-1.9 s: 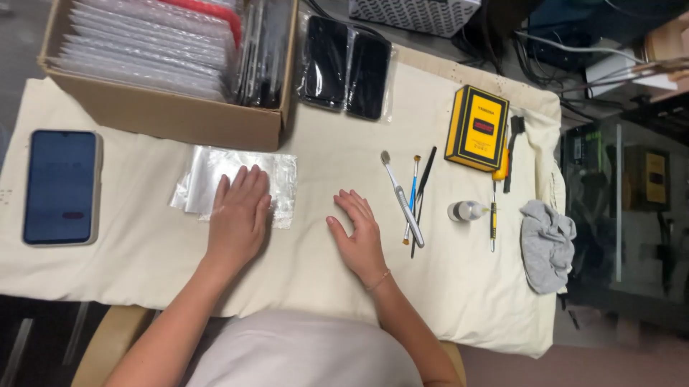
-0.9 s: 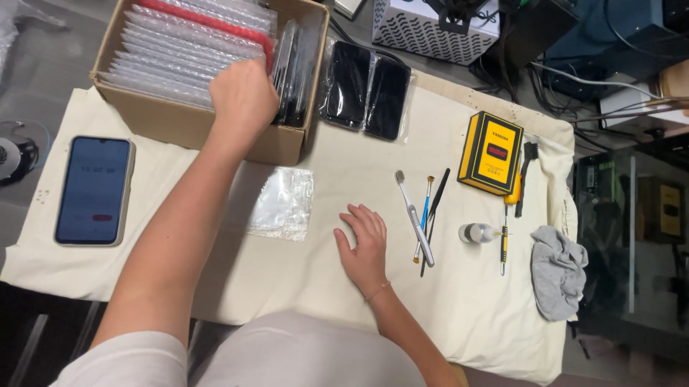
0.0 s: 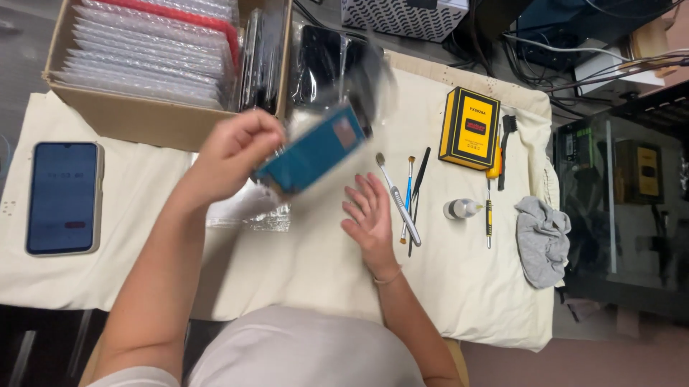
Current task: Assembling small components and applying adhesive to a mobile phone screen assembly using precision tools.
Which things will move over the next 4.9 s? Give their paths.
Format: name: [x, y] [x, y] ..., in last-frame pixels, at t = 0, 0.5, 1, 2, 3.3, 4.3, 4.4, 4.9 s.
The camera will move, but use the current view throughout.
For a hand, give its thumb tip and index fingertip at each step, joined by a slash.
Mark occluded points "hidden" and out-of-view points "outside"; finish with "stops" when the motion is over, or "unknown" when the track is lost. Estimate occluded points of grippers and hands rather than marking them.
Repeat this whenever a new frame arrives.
blue-backed phone screen assembly: [312, 153] [333, 208] [322, 196] [315, 192] [316, 203] [356, 198] [362, 191] [345, 192]
clear plastic sleeve: [328, 140] [352, 207] [344, 198] [336, 196] [330, 203] [262, 185] [252, 179] [229, 189]
left hand: [277, 133]/[287, 133] [299, 203]/[305, 184] [287, 194]/[290, 172] [277, 193]/[277, 169] [278, 200]/[280, 175] [200, 184]/[200, 164] [180, 189]/[165, 162] [264, 204]/[255, 179]
right hand: [340, 220]/[370, 175] [403, 205]/[405, 197] [413, 206]/[423, 195] [415, 210]/[417, 209] [391, 228]/[369, 208] [423, 207]/[390, 204] [423, 216]/[393, 203] [356, 244]/[341, 220]

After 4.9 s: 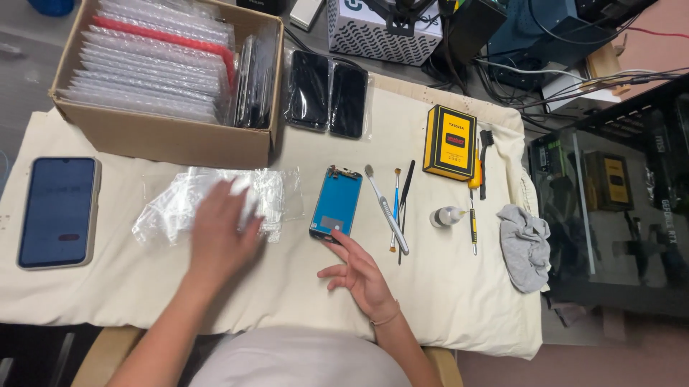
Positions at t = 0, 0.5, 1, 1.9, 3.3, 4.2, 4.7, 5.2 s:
black tweezers: [407, 185] [407, 185] [407, 185] [407, 185] [407, 182] [380, 181] [334, 222] [298, 197]
left hand: [258, 216]/[249, 191] [321, 245]/[314, 215] [320, 244]/[312, 211] [319, 243]/[312, 209] [320, 244]/[313, 212] [315, 256]/[318, 226] [317, 232]/[328, 240] [292, 197]/[295, 202]
right hand: [347, 254]/[333, 232] [375, 232]/[375, 222] [342, 220]/[349, 211] [363, 212]/[366, 210] [397, 202]/[402, 198] [363, 197]/[371, 196] [358, 220]/[364, 211] [401, 216]/[412, 215]

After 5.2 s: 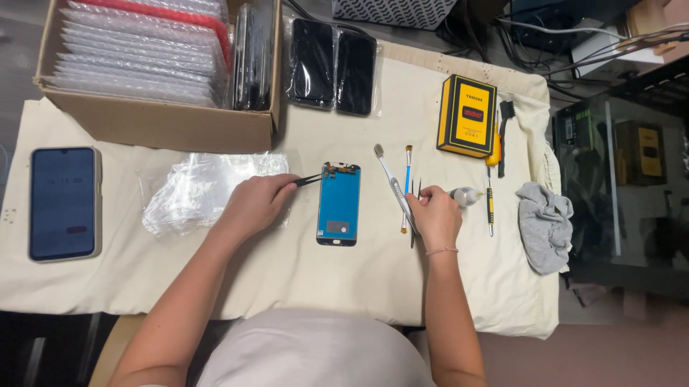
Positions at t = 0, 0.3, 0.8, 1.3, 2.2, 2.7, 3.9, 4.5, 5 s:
black tweezers: [299, 182] [295, 175] [295, 173] [296, 174] [295, 174] [294, 175] [306, 161] stops
slim black tweezers: [417, 213] [416, 214] [410, 207] [378, 184] [361, 166] [360, 165] [360, 162] [383, 178] [380, 174]
left hand: [294, 182]/[297, 185] [288, 173]/[293, 182] [290, 172]/[295, 183] [288, 176]/[289, 189] [287, 176]/[289, 187] [285, 177]/[291, 188] [301, 161]/[304, 167] stops
right hand: [409, 196]/[422, 195] [412, 199]/[421, 197] [410, 183]/[403, 176] [365, 181]/[360, 172] [350, 170]/[340, 163] [346, 167]/[339, 162] [345, 165]/[339, 160] [371, 179]/[363, 172] [370, 175]/[361, 173]

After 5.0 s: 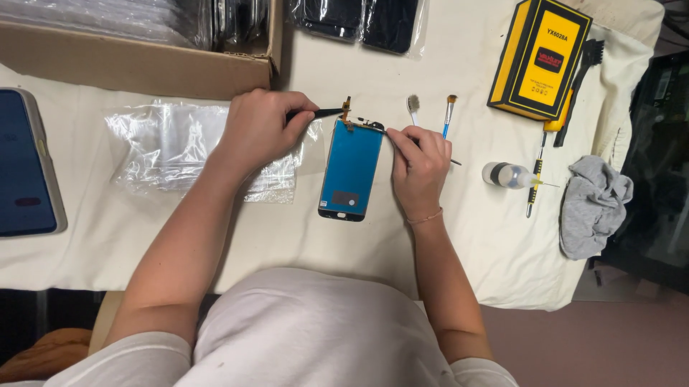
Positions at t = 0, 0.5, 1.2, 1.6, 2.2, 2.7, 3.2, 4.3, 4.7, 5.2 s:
black tweezers: [315, 114] [315, 113] [315, 114] [314, 116] [316, 117] [321, 136] [312, 129] stops
slim black tweezers: [415, 144] [418, 143] [415, 137] [414, 138] [411, 149] [410, 150] [410, 150] [409, 149] [407, 149] [389, 156]
left hand: [308, 116]/[312, 115] [307, 117]/[313, 115] [307, 118]/[311, 115] [308, 117]/[313, 115] [310, 117]/[317, 116] [316, 140]/[326, 134] [301, 134]/[311, 134] [303, 134]/[313, 124] [310, 129]/[316, 125] [309, 128]/[316, 124]
right hand: [398, 136]/[388, 133] [401, 136]/[392, 131] [395, 128]/[385, 125] [394, 126]/[384, 123] [389, 142]/[378, 137] [389, 142]/[378, 137] [389, 142]/[378, 137] [389, 141]/[378, 137] [389, 140]/[380, 135] [363, 153]/[363, 140]

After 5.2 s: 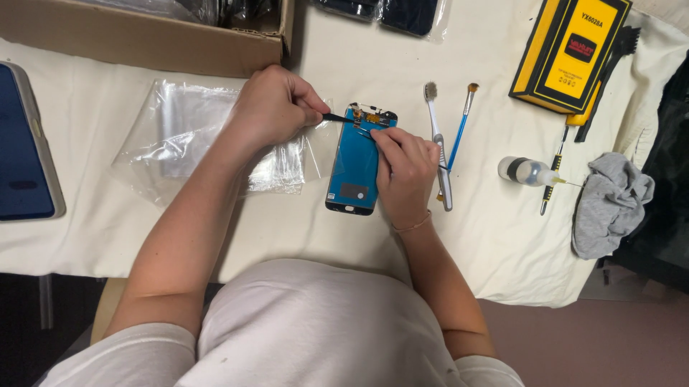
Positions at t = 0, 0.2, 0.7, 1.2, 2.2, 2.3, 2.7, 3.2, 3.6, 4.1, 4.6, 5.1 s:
slim black tweezers: [403, 148] [402, 147] [401, 147] [403, 147] [402, 145] [403, 145] [419, 143] [418, 146] [419, 138] [433, 117] [424, 119] [411, 120]
left hand: [319, 116]/[327, 112] [320, 116]/[328, 112] [319, 117]/[328, 113] [319, 117]/[327, 111] [319, 116]/[327, 113] [317, 121]/[326, 114] [316, 121]/[324, 113] [316, 122]/[324, 114] [313, 129]/[322, 122] stops
right hand: [375, 144]/[375, 131] [381, 140]/[377, 129] [376, 140]/[375, 129] [381, 140]/[375, 130] [375, 138]/[372, 128] [379, 139]/[372, 130] [394, 133]/[388, 121] [394, 133]/[389, 120] [396, 127]/[389, 118] [407, 118]/[398, 108] [396, 116]/[386, 104] [380, 116]/[369, 110]

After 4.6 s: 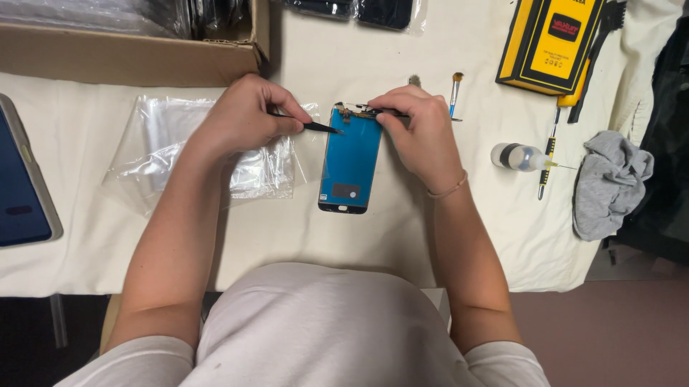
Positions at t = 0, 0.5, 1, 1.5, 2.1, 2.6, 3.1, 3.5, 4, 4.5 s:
slim black tweezers: [409, 113] [396, 115] [393, 115] [392, 109] [394, 126] stops
right hand: [380, 112]/[369, 101] [365, 114]/[353, 109] [366, 111]/[356, 105] [367, 101]/[359, 93] [366, 123]/[356, 117] [368, 123]/[360, 120] [367, 126]/[357, 123] stops

